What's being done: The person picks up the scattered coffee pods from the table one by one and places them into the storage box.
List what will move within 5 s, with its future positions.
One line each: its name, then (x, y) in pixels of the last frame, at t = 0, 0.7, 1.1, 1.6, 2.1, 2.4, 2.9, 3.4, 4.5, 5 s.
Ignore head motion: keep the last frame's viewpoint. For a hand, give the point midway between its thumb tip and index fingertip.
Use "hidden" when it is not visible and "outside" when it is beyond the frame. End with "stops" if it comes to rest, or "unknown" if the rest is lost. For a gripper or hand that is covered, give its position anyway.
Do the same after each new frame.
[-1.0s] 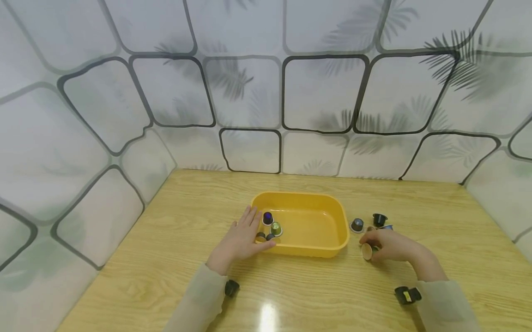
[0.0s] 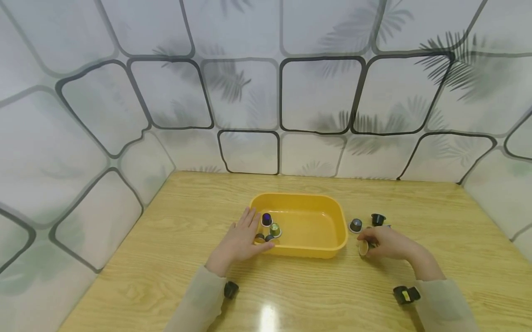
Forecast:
olive green coffee pod with silver lid: (365, 247) (366, 230) (359, 230) (342, 229) (327, 220) (318, 214) (306, 203) (297, 198) (289, 188) (281, 198)
right hand: (360, 247) (362, 231) (354, 230) (337, 230) (324, 221) (315, 215) (302, 204) (293, 198) (284, 190) (277, 199)

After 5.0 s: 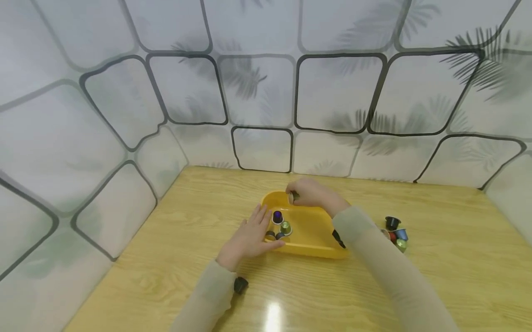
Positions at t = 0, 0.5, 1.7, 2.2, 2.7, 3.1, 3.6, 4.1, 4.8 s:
olive green coffee pod with silver lid: (293, 196) (293, 205) (293, 214) stops
right hand: (290, 198) (290, 207) (289, 215) (289, 214) (288, 211) (289, 210) (289, 210) (291, 201) (316, 195)

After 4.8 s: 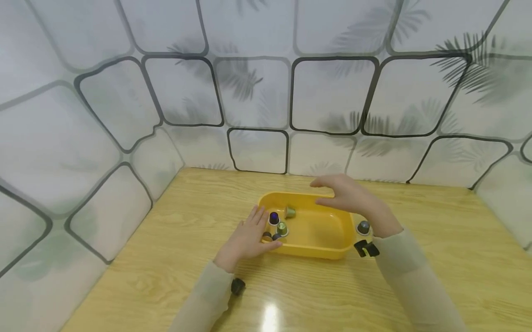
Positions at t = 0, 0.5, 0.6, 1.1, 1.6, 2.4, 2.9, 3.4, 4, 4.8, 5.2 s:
shiny green coffee pod: (392, 245) (392, 245) (392, 245) (392, 245) (392, 245) (392, 245) (392, 245) (394, 244) (394, 245) (391, 239) (391, 234)
right hand: (312, 195) (333, 203) (336, 204) (356, 211) (371, 217) (383, 230) (385, 238) (387, 243) (389, 250) (388, 242) (387, 236)

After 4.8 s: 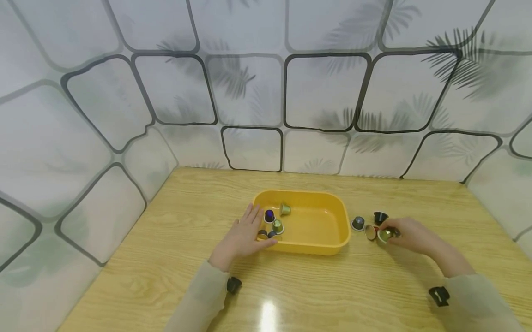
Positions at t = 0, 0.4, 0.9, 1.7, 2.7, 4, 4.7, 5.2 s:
shiny green coffee pod: (385, 234) (384, 230) (371, 224) (339, 213) (306, 223) (295, 235) stops
right hand: (382, 237) (381, 232) (368, 226) (337, 217) (304, 227) (295, 238) stops

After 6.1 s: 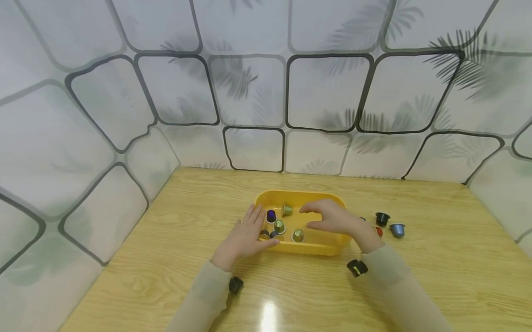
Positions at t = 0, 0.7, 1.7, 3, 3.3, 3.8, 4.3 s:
right hand: (302, 219) (330, 217) (369, 222) (388, 224) (389, 228) (390, 232) (392, 232)

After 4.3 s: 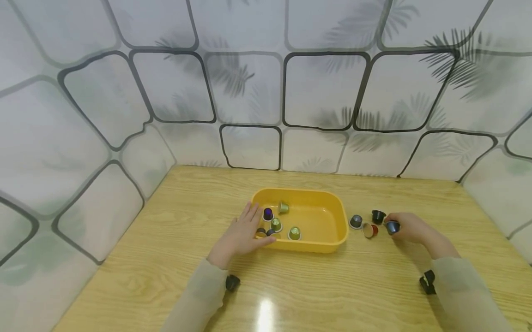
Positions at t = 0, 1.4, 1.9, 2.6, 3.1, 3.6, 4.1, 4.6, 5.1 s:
light blue coffee pod: (392, 227) (379, 217) (360, 213) (335, 214) (325, 220) (321, 226) (318, 231) stops
right hand: (387, 230) (375, 218) (356, 216) (331, 217) (320, 222) (315, 228) (314, 233) stops

